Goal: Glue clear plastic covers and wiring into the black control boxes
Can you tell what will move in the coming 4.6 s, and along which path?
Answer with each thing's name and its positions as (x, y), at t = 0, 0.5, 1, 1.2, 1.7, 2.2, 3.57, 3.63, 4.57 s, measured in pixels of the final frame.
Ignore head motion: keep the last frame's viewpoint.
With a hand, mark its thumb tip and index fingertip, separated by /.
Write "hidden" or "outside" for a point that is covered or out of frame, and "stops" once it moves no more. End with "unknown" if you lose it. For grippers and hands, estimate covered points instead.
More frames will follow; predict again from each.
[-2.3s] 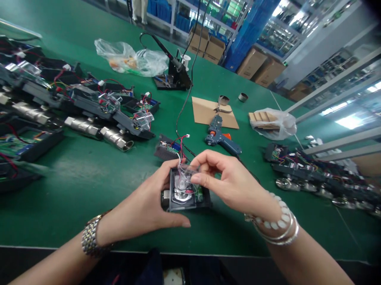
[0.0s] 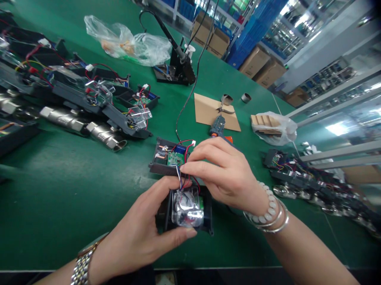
black control box with clear cover and wiring: (188, 208) (190, 207) (190, 209) (189, 209) (191, 210) (186, 220) (192, 223) stops
left hand: (191, 224)/(188, 187) (191, 222)/(187, 187) (191, 226)/(189, 189) (191, 225)/(190, 186) (189, 228)/(190, 188) (187, 237)/(183, 192) (184, 215)/(178, 197) (184, 214)/(179, 196) (184, 219)/(179, 196)
right hand: (195, 168)/(185, 174) (194, 176)/(188, 179) (202, 165)/(196, 168) (211, 176)/(210, 173) (200, 207)/(208, 172) (195, 230)/(189, 227) (193, 189)/(185, 194) (194, 187)/(185, 193) (208, 199)/(208, 185)

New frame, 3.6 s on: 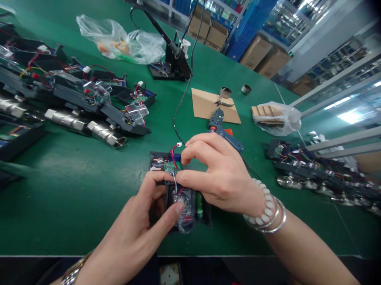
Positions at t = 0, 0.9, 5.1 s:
left hand: (180, 200)/(175, 185) (181, 206)/(177, 186) outside
right hand: (187, 174)/(180, 181) (203, 186)/(205, 175) (173, 186)/(169, 172)

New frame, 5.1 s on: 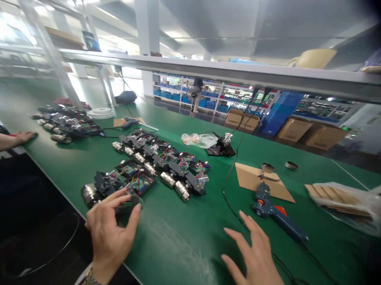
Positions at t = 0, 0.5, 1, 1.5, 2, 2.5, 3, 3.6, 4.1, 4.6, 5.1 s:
black control box with clear cover and wiring: (122, 201) (159, 211) (191, 220) (192, 222) (248, 276) outside outside outside outside outside outside
right hand: (230, 252)/(228, 233) outside/(189, 249) (209, 255)/(215, 221) (199, 206)/(201, 212) outside/(270, 284) outside (277, 266)/(265, 240) (255, 250)/(248, 252) (257, 237)/(253, 245) (262, 246)/(254, 247) (262, 258)/(257, 258)

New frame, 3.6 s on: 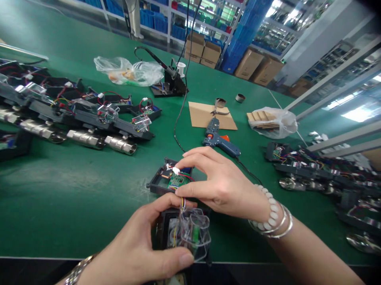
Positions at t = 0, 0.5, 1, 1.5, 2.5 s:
black control box with clear cover and wiring: (185, 236) (185, 235) (184, 229) (184, 229) (183, 210)
left hand: (191, 252)/(189, 209) (194, 260)/(191, 217) (192, 249)/(191, 210) (192, 244)/(189, 213) (191, 213)/(186, 193)
right hand: (185, 192)/(181, 194) (189, 178)/(186, 186) (193, 184)/(186, 188) (192, 196)/(189, 195) (184, 171)/(182, 173)

